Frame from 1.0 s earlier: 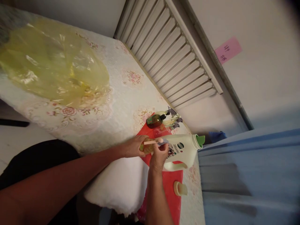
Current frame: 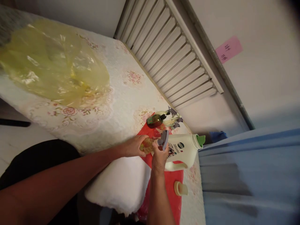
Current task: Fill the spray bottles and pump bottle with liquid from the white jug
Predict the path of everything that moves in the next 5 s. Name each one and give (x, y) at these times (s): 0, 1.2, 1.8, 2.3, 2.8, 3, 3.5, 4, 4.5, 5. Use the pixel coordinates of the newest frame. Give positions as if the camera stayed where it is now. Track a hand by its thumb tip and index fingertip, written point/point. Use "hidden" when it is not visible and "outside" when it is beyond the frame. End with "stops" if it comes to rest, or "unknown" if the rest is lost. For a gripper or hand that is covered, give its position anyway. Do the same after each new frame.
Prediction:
yellow spray bottle with pink trigger: (150, 145) (150, 145) (149, 145) (152, 151) (177, 179) (189, 193) (206, 174) (200, 154) (192, 148) (190, 146)
left hand: (145, 155)/(150, 139) (143, 155)/(149, 136) (141, 150)/(145, 143) (134, 145)/(141, 143) (138, 153)/(143, 150) (141, 157)/(143, 154) (144, 158)/(142, 154) (138, 157)/(136, 151) (136, 157)/(136, 151) (135, 158)/(135, 151)

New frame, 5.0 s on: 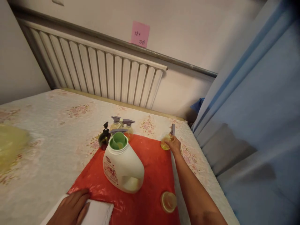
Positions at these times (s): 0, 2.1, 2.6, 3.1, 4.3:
ribbed yellow spray bottle: (128, 130) hidden (151, 138) (155, 195) hidden
grey spray head with pale green trigger and tube: (128, 122) hidden (162, 123) (180, 172) outside

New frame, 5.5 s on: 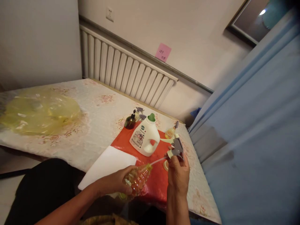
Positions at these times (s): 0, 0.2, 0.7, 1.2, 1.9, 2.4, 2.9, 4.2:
ribbed yellow spray bottle: (136, 180) (135, 180) (122, 167) (118, 146) (120, 135) (124, 140) stops
grey spray head with pale green trigger and tube: (176, 148) (183, 148) (162, 153) (148, 162) stops
left hand: (131, 194)/(142, 171) (130, 192)/(139, 169) (121, 172)/(126, 158) (117, 150)/(121, 139) (121, 140)/(124, 131) (123, 148)/(126, 136) stops
right hand: (171, 153)/(175, 145) (179, 152)/(182, 146) (163, 157)/(163, 154) (150, 159)/(150, 164) (155, 148)/(160, 143) (151, 141)/(153, 142) (153, 135)/(155, 135) unknown

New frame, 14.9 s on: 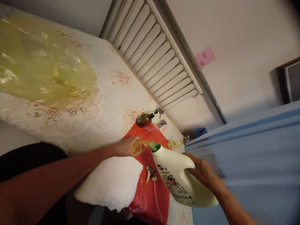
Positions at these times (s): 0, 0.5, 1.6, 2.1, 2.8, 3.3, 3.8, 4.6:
white jug with green spout: (182, 177) (182, 177) (183, 177) (182, 177) (176, 178) (172, 174) (174, 155) (168, 150)
right hand: (190, 169)/(180, 156) (190, 170)/(179, 156) (190, 169)/(180, 156) (190, 169)/(180, 156) (185, 173)/(177, 160) (181, 170)/(178, 157) (185, 157)/(186, 152) (174, 156)/(176, 153)

